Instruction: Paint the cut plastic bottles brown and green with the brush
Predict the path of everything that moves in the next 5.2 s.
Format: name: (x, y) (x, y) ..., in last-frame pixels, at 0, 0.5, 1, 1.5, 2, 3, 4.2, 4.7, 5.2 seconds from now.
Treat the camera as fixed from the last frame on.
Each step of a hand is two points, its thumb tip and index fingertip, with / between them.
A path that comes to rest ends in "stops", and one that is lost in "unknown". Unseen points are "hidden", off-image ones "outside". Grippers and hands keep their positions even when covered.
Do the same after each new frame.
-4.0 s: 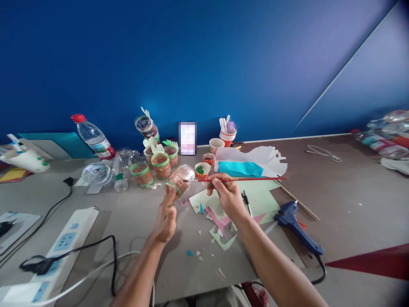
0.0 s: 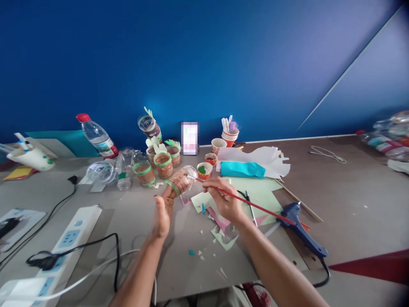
left hand: (154, 195)/(182, 178) (146, 192)/(176, 180) (137, 186)/(167, 175) (153, 193)/(175, 180) (169, 198)/(174, 188) unknown

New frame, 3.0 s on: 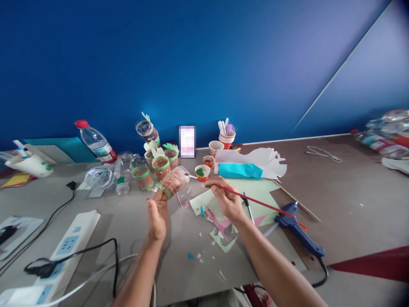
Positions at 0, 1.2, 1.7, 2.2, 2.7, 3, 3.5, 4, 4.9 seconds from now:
long red paintbrush: (240, 195) (240, 193) (238, 195) (233, 202) (234, 196) (231, 199) (229, 207) (229, 207) (231, 204)
right hand: (213, 186)/(206, 188) (212, 187)/(205, 190) (208, 192)/(201, 194) (206, 193)/(198, 194) (205, 193)/(198, 195) (203, 196)/(196, 199) (202, 200)/(193, 201) (200, 202)/(192, 205) (204, 200)/(196, 203)

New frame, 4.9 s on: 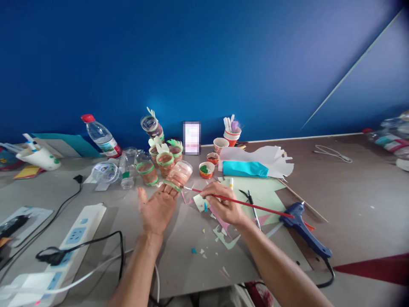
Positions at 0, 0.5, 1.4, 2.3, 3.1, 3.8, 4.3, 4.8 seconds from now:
long red paintbrush: (236, 201) (235, 199) (235, 199) (241, 198) (239, 196) (248, 191) (246, 187) (251, 185)
left hand: (140, 185)/(168, 173) (138, 187)/(164, 173) (139, 186)/(166, 174) (138, 186)/(166, 174) (138, 186)/(164, 172) (140, 185)/(166, 174) (140, 185)/(166, 173) (160, 188)/(177, 181)
right hand: (208, 197)/(200, 199) (208, 197)/(201, 200) (210, 194)/(201, 196) (212, 191)/(204, 192) (213, 190)/(205, 192) (218, 184)/(211, 185) (219, 182)/(213, 183) (227, 180)/(223, 179)

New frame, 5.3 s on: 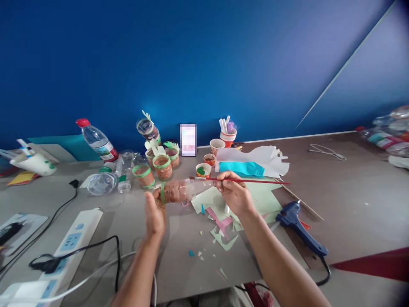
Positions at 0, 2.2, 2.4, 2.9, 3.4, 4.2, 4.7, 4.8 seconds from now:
cut plastic bottle with brown paint and green rim: (179, 191) (173, 183) (172, 183) (175, 184) (189, 188) (194, 191) stops
long red paintbrush: (240, 180) (238, 191) (240, 191) (246, 193) (240, 197) stops
left hand: (146, 193)/(167, 189) (150, 197)/(167, 186) (147, 197)/(167, 185) (151, 198)/(169, 185) (163, 207)/(179, 191) (177, 201)/(188, 208) (185, 195)/(176, 209) (187, 197)/(176, 210)
right hand: (223, 181)/(221, 180) (210, 187)/(204, 189) (210, 187)/(204, 190) (221, 176)/(212, 172) (210, 181)/(206, 177) (210, 181)/(209, 180) stops

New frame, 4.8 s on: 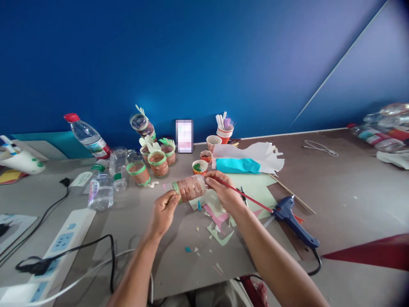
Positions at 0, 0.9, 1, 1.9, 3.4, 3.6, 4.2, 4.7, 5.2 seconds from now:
cut plastic bottle with brown paint and green rim: (190, 188) (188, 186) (188, 188) (179, 180) (172, 177) (173, 178) (174, 178) (174, 179) (171, 176)
left hand: (183, 194)/(172, 207) (159, 185)/(182, 184) (160, 186)/(184, 185) (150, 187)/(179, 179) (145, 192)/(171, 177) (138, 187)/(167, 175) (135, 185)/(166, 174) (139, 185)/(168, 175) (132, 186)/(158, 171)
right hand: (206, 178)/(206, 177) (204, 181)/(205, 177) (204, 181)/(205, 178) (214, 178)/(207, 180) (207, 183)/(201, 185) (207, 183)/(201, 184) (205, 186)/(200, 186) (205, 187)/(200, 188) (205, 187)/(200, 190)

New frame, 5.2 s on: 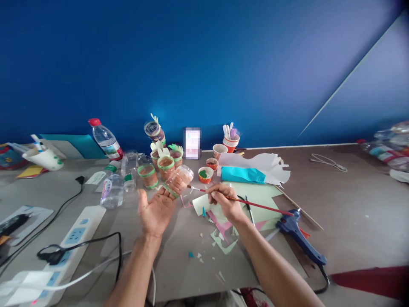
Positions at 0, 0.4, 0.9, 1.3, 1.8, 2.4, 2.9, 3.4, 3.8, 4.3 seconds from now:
long red paintbrush: (239, 200) (238, 201) (237, 200) (241, 197) (237, 198) (239, 194) (244, 189) (239, 195) (240, 193) (241, 192)
left hand: (143, 187)/(167, 174) (143, 186)/(170, 174) (160, 193)/(182, 182) (170, 198)/(186, 187) (188, 211)/(194, 190) (201, 220)/(199, 193) (202, 219)/(199, 190) (194, 214)/(196, 188) (180, 206)/(189, 185) (188, 212)/(191, 186)
right hand: (212, 193)/(206, 195) (211, 194)/(205, 194) (212, 191)/(207, 192) (214, 192)/(209, 194) (213, 192)/(208, 193) (216, 189)/(212, 191) (218, 188)/(216, 190) (215, 188)/(212, 191) (214, 189)/(211, 192) (218, 185)/(214, 186)

